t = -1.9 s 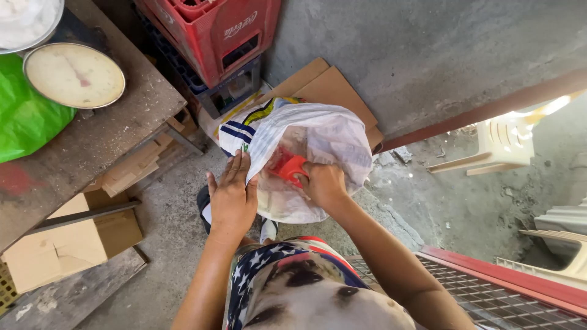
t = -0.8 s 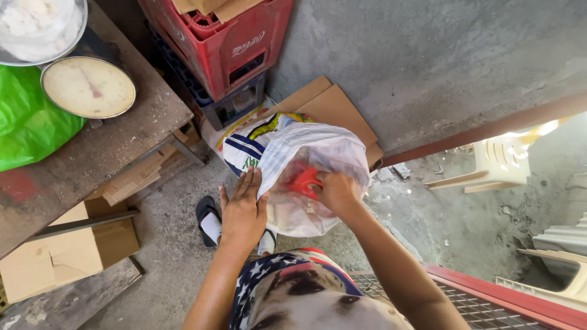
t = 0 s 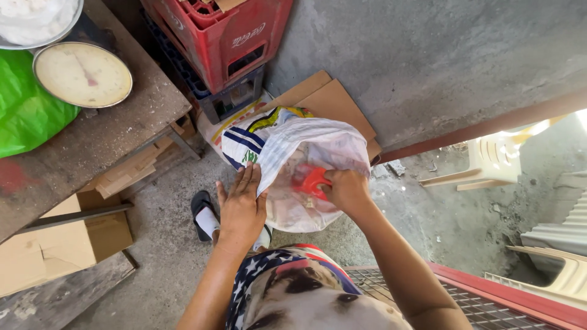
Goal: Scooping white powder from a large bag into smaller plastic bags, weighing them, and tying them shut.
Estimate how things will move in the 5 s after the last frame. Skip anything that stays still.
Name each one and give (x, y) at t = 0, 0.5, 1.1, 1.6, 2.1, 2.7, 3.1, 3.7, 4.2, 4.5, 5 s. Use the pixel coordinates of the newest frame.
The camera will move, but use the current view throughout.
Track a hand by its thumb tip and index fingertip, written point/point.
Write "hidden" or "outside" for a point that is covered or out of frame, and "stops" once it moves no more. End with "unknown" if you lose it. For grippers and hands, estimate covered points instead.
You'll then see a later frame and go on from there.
red plastic scoop: (312, 182) (291, 172) (335, 207) (318, 165) (95, 14) outside outside (245, 73) (358, 185) (314, 188) (301, 165)
small clear plastic bag of white powder: (33, 16) (33, 16) (33, 16) (33, 16) (37, 11) (74, 28) (47, 5) outside stops
left hand: (264, 192)/(255, 165) (265, 192)/(254, 168) (271, 196)/(257, 165) (177, 152)/(147, 119) (24, 46)/outside (10, 17)/outside outside (166, 78)/(150, 31) (281, 172)/(264, 126) (270, 172)/(266, 141) (264, 160)/(261, 137)
right hand: (320, 188)/(325, 180) (296, 179)/(303, 175) (360, 218)/(365, 211) (356, 173)/(361, 161) (120, 14)/(143, 7) outside outside (266, 98)/(269, 97) (387, 204)/(390, 211) (320, 195)/(330, 194) (304, 174)/(310, 174)

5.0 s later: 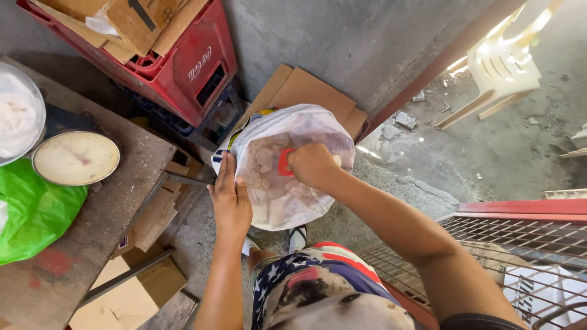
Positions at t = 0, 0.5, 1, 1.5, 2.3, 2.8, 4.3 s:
red plastic scoop: (285, 162) (274, 169) (271, 179) (278, 188) (273, 174) (281, 177) (279, 167)
left hand: (242, 175)/(232, 155) (246, 174)/(237, 154) (248, 178)/(238, 157) (253, 182)/(244, 158) (246, 178)/(237, 155) (253, 181)/(245, 158) (251, 183)/(242, 161)
right hand: (291, 170)/(298, 167) (287, 189)/(287, 185) (281, 184)/(285, 177) (283, 190)/(289, 182) (280, 185)/(287, 180) (291, 192)/(298, 185) (290, 177)/(300, 172)

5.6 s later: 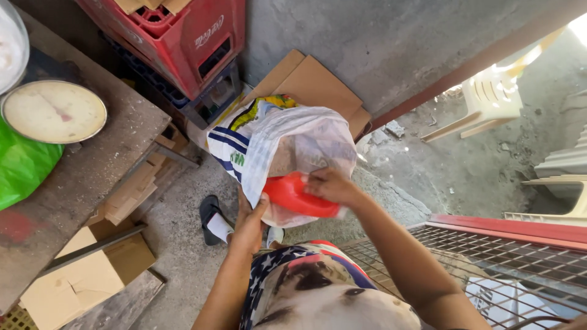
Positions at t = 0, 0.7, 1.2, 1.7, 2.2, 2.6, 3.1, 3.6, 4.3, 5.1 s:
red plastic scoop: (295, 194) (299, 166) (303, 168) (296, 169) (300, 174) (283, 172) (324, 183) (294, 179) (17, 47) (121, 64)
small clear plastic bag of white powder: (7, 46) (7, 46) (7, 46) (7, 46) (7, 46) (7, 46) (7, 46) (7, 46) (17, 66) outside
left hand: (266, 196)/(245, 179) (257, 187)/(229, 164) (258, 188)/(243, 162) (256, 187)/(243, 161) (260, 187)/(247, 161) (262, 188)/(250, 164) (258, 187)/(247, 161) (213, 171)/(196, 140) outside (22, 97)/outside
right hand: (307, 179)/(310, 189) (299, 173)/(310, 171) (310, 169)/(315, 166) (299, 175)/(309, 173) (309, 175)/(316, 173) (290, 174)/(298, 175) (342, 187)/(348, 186) (337, 174)/(335, 171) (4, 29)/(41, 28) (149, 69)/(157, 80)

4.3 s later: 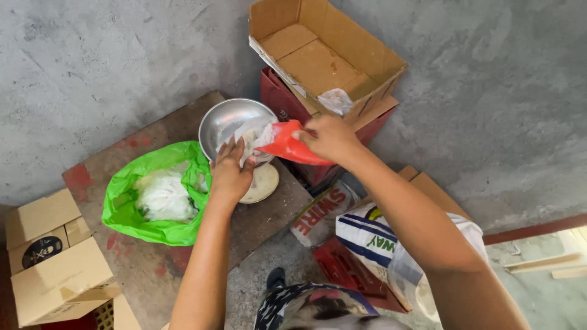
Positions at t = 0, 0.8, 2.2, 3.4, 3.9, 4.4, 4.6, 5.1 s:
red plastic scoop: (292, 143) (363, 171) (407, 265) (429, 275) (422, 272) (427, 271) (420, 276) (428, 277)
left hand: (254, 159)/(242, 138) (313, 185)/(296, 149) (406, 280)/(397, 250) (401, 278)/(391, 253) (401, 279)/(390, 254) (401, 280)/(391, 254) (405, 282)/(394, 255) (404, 285)/(395, 258)
right hand: (295, 134)/(308, 134) (391, 183)/(385, 188) (414, 268)/(417, 270) (436, 280)/(442, 279) (422, 277)/(430, 281) (433, 275)/(438, 275) (425, 284)/(432, 284) (441, 288)/(446, 291)

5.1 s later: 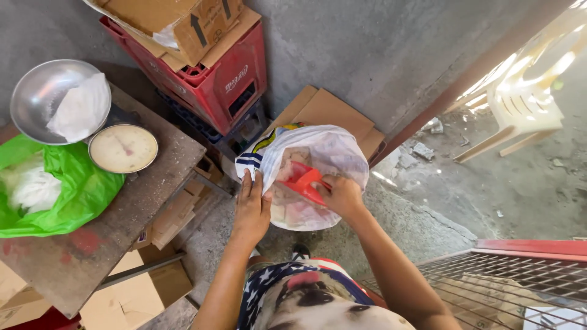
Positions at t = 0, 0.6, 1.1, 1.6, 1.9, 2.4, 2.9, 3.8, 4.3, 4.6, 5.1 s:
red plastic scoop: (304, 182) (306, 181) (166, 131) (78, 96) (75, 95) (192, 126) (344, 188) hidden hidden hidden hidden
small clear plastic bag of white powder: (80, 109) (80, 109) (71, 119) (60, 102) (54, 105) (71, 110) (71, 110) (71, 110) (89, 112) (53, 97) (37, 97)
left hand: (268, 194)/(257, 174) (258, 190)/(251, 161) (100, 152)/(96, 133) (38, 117)/(25, 90) (25, 120)/(15, 92) (126, 148)/(114, 127) (245, 189)/(241, 172) (127, 166)/(110, 145) (71, 139)/(56, 128) (63, 114)/(45, 100) (12, 106)/(10, 103)
right hand: (314, 186)/(324, 188) (337, 183)/(339, 179) (193, 125)/(198, 126) (78, 94)/(105, 90) (81, 97)/(99, 88) (204, 124)/(215, 131) (370, 193)/(370, 198) (166, 149)/(154, 129) (127, 89)/(116, 78) (76, 68)/(70, 67) (91, 36)/(88, 30)

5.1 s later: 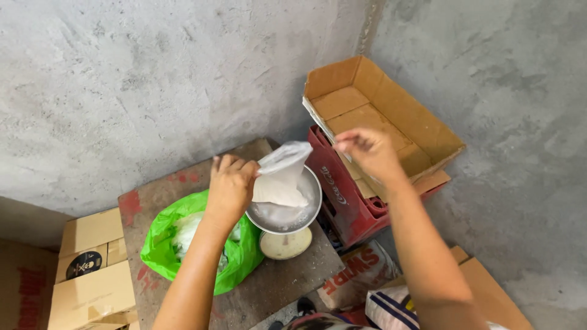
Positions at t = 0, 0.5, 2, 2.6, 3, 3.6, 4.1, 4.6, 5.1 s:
small clear plastic bag of white powder: (280, 179) (282, 188) (290, 188) (299, 197) (301, 195) (296, 192) (294, 194) (304, 200) (280, 184)
left hand: (256, 175)/(256, 172) (256, 162)/(264, 157) (286, 182)/(294, 179) (297, 193)/(296, 184) (302, 191)/(297, 187) (290, 187)/(291, 183) (290, 183)/(288, 182) (285, 174)/(290, 170) (268, 176)/(276, 170)
right hand: (341, 146)/(339, 138) (285, 154)/(288, 149) (298, 130)/(300, 115) (310, 176)/(306, 186) (305, 174)/(311, 188) (306, 182)/(294, 178) (324, 178)/(313, 182) (291, 181)/(283, 176) (282, 173)/(272, 168)

